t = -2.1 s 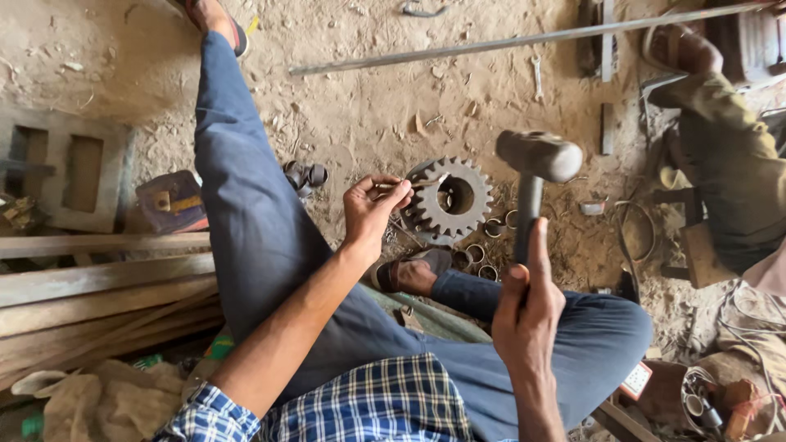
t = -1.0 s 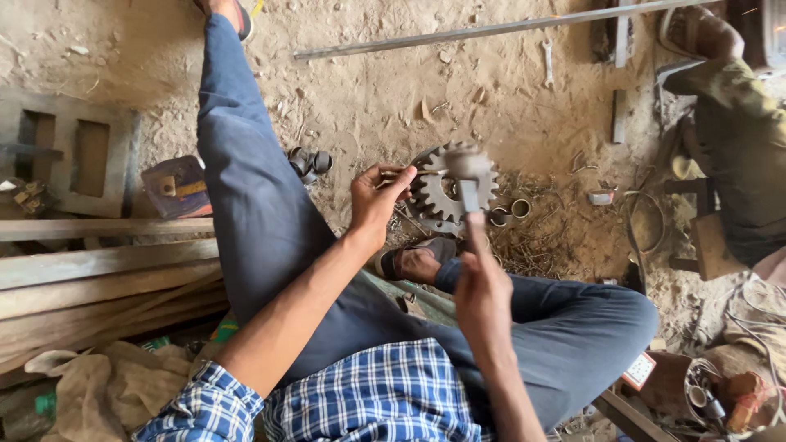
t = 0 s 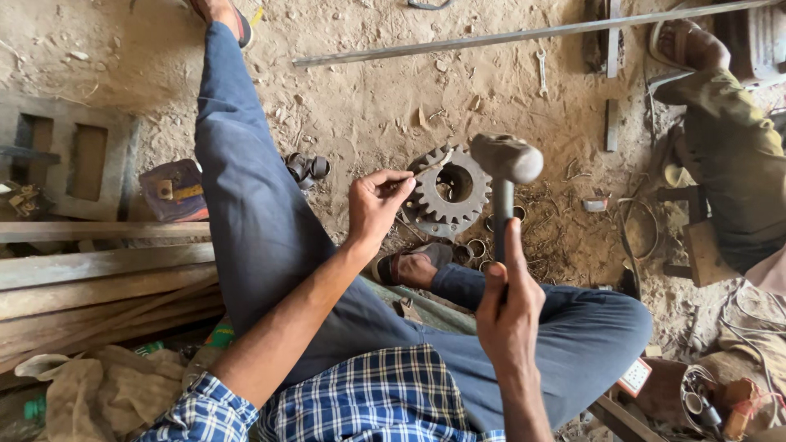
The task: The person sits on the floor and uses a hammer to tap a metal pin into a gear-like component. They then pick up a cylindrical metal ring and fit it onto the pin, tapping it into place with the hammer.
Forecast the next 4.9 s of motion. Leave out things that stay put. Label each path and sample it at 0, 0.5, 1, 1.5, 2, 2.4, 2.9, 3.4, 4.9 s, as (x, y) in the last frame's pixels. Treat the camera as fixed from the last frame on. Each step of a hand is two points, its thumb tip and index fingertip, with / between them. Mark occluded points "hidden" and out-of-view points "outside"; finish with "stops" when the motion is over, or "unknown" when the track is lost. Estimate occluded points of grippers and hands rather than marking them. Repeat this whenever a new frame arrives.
steel hammer: (502, 199) (466, 196) (476, 197) (468, 194) (502, 186) (452, 185) (460, 185) (496, 199) (547, 216)
small curved metal strip: (434, 165) (427, 172) (431, 168) (428, 170) (429, 170) (417, 176) (419, 180) (409, 177) (425, 179)
left hand: (411, 184)/(411, 176) (414, 187)/(412, 180) (414, 184)/(413, 178) (411, 184)/(410, 178) (412, 186)/(409, 180) (411, 184)/(408, 180) (415, 186)/(410, 180) (414, 180)/(416, 180) (429, 176)/(433, 145)
right hand: (499, 263)/(518, 222) (476, 257)/(484, 211) (480, 256)/(494, 215) (472, 257)/(483, 214) (495, 253)/(514, 212) (467, 241)/(471, 198) (469, 236)/(475, 197) (463, 243)/(472, 228) (502, 245)/(510, 240)

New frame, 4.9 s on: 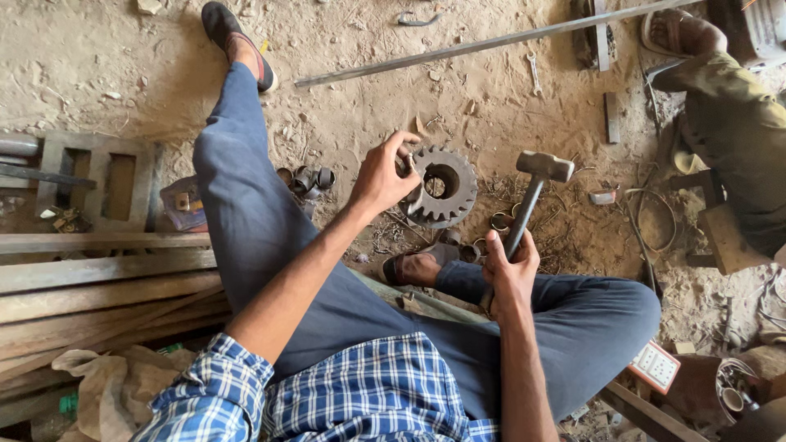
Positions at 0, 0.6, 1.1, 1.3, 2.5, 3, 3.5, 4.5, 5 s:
steel hammer: (531, 199) (532, 199) (530, 197) (533, 196) (483, 191) (444, 185) (429, 190) (455, 180) (425, 187)
small curved metal strip: (411, 176) (399, 152) (419, 159) (416, 160) (411, 176) (418, 174) (411, 183) (418, 175) (412, 182)
left hand: (415, 172)/(415, 143) (398, 166)/(413, 134) (418, 172)/(427, 137) (414, 173)/(403, 163) (404, 184)/(402, 177) (408, 186)/(400, 180) (409, 187)/(400, 181) stops
right hand: (489, 231)/(497, 226) (490, 233)/(500, 224) (489, 235)/(501, 220) (491, 234)/(504, 221) (467, 241)/(475, 223) (450, 236)/(460, 193) (445, 239)/(444, 196) (464, 235)/(473, 192) (444, 235)/(444, 193)

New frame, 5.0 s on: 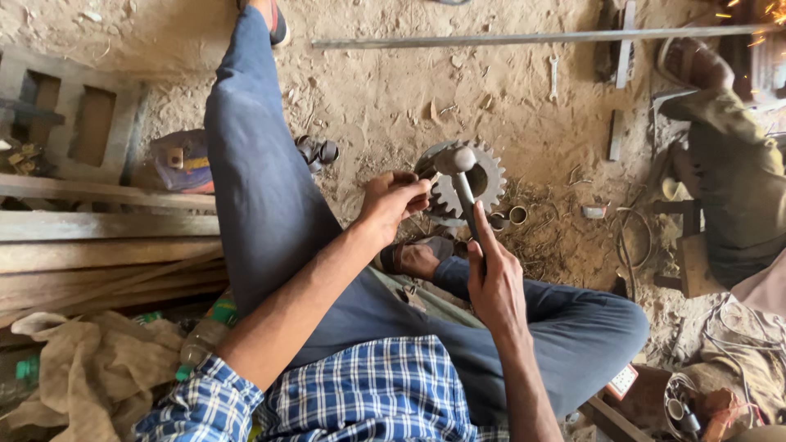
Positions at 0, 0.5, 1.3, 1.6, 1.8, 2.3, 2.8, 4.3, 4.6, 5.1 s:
steel hammer: (462, 189) (470, 191) (469, 182) (469, 184) (480, 185) (466, 180) (502, 170) (525, 167) (485, 170) (506, 176)
right hand: (473, 243)/(482, 200) (468, 244)/(485, 204) (474, 236)/(483, 193) (476, 243)/(483, 193) (483, 239)/(498, 194) (472, 236)/(482, 194) (501, 236)/(520, 193) (511, 229)/(538, 190) (484, 228)/(496, 184) (495, 238)/(515, 198)

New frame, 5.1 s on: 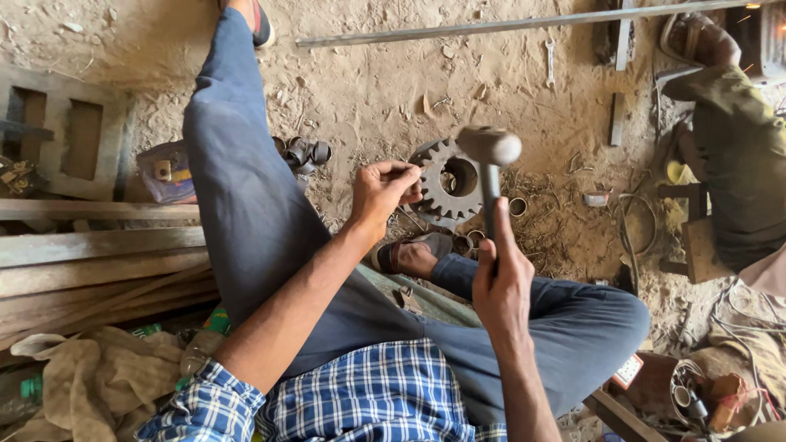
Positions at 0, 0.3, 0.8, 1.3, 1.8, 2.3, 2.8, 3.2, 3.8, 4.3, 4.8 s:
steel hammer: (490, 183) (504, 177) (512, 211) (484, 172) (484, 172) (484, 172) (484, 172) (484, 172) (484, 172) (473, 188) (494, 173)
small curved metal strip: (421, 168) (441, 171) (422, 163) (461, 177) (455, 171) (460, 178) (468, 179) (464, 190) (469, 186) (423, 158) (430, 165)
left hand: (414, 172)/(417, 170) (418, 174)/(417, 179) (419, 161)/(419, 153) (446, 186)/(448, 176) (446, 180)/(449, 165) (447, 187)/(451, 168) (452, 200)/(459, 170) (452, 206)/(460, 173) (456, 205)/(464, 185) (418, 177)/(406, 172) (420, 181)/(407, 175)
right hand: (488, 240)/(506, 199) (486, 249)/(499, 195) (499, 269)/(510, 225) (491, 195)/(519, 158) (451, 200)/(457, 177) (463, 192)/(482, 179) (461, 191)/(473, 176) (472, 187)/(468, 175) (481, 174)/(477, 176) (479, 230)/(487, 187) (487, 225)/(499, 185)

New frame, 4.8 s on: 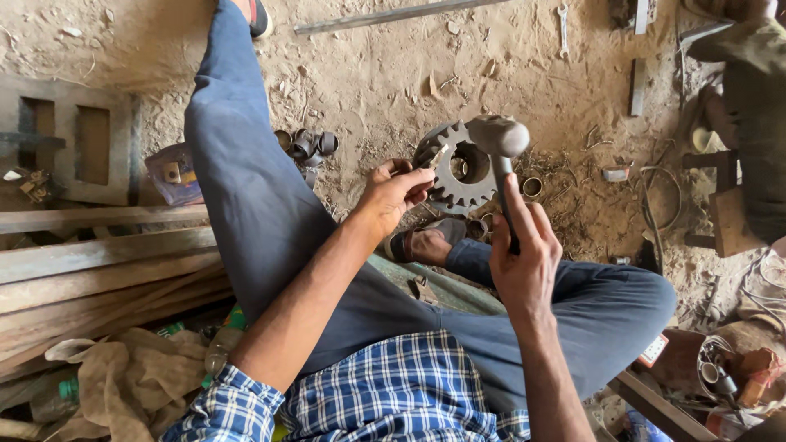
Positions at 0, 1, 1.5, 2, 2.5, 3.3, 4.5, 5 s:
steel hammer: (502, 169) (466, 174) (477, 182) (461, 184) (482, 185) (495, 205) (548, 248) (548, 248)
small curved metal strip: (437, 156) (429, 165) (437, 163) (428, 169) (438, 160) (446, 157) (454, 166) (465, 174)
left hand: (428, 173)/(414, 168) (428, 179)/(416, 170) (428, 180)/(415, 172) (427, 180)/(413, 173) (428, 180)/(411, 173) (439, 177)/(436, 158) (449, 179)/(451, 153) (453, 181)/(457, 165)
right hand: (499, 218)/(510, 177) (486, 222)/(478, 176) (495, 218)/(498, 176) (485, 229)/(478, 182) (494, 224)/(494, 186) (497, 209)/(520, 167) (462, 187)/(460, 171) (475, 171)/(470, 170)

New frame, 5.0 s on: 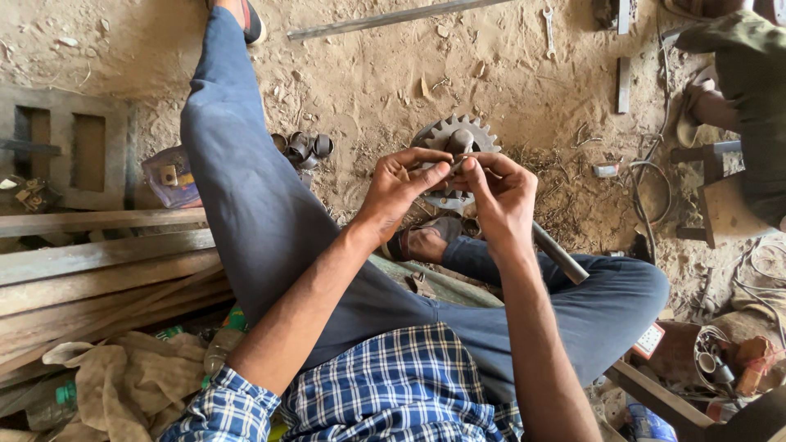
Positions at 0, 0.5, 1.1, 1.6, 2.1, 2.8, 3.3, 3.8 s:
steel hammer: (538, 236) (538, 236) (538, 236) (538, 236) (466, 180) (455, 175) (454, 180) (477, 178)
small curved metal strip: (456, 165) (453, 162) (450, 162) (448, 162) (421, 160) stops
left hand: (445, 172)/(447, 156) (439, 169)/(446, 158) (436, 167)/(446, 157) (439, 172)/(439, 161) (416, 170)/(401, 168) (419, 168)/(407, 165) (416, 172)/(397, 169) (417, 168)/(406, 164)
right hand: (466, 161)/(461, 161) (465, 160)/(460, 156) (461, 161)/(456, 156) (471, 166)/(475, 147) (484, 219)/(486, 182) (485, 218)/(482, 182) (485, 220)/(482, 185) (485, 223)/(491, 186)

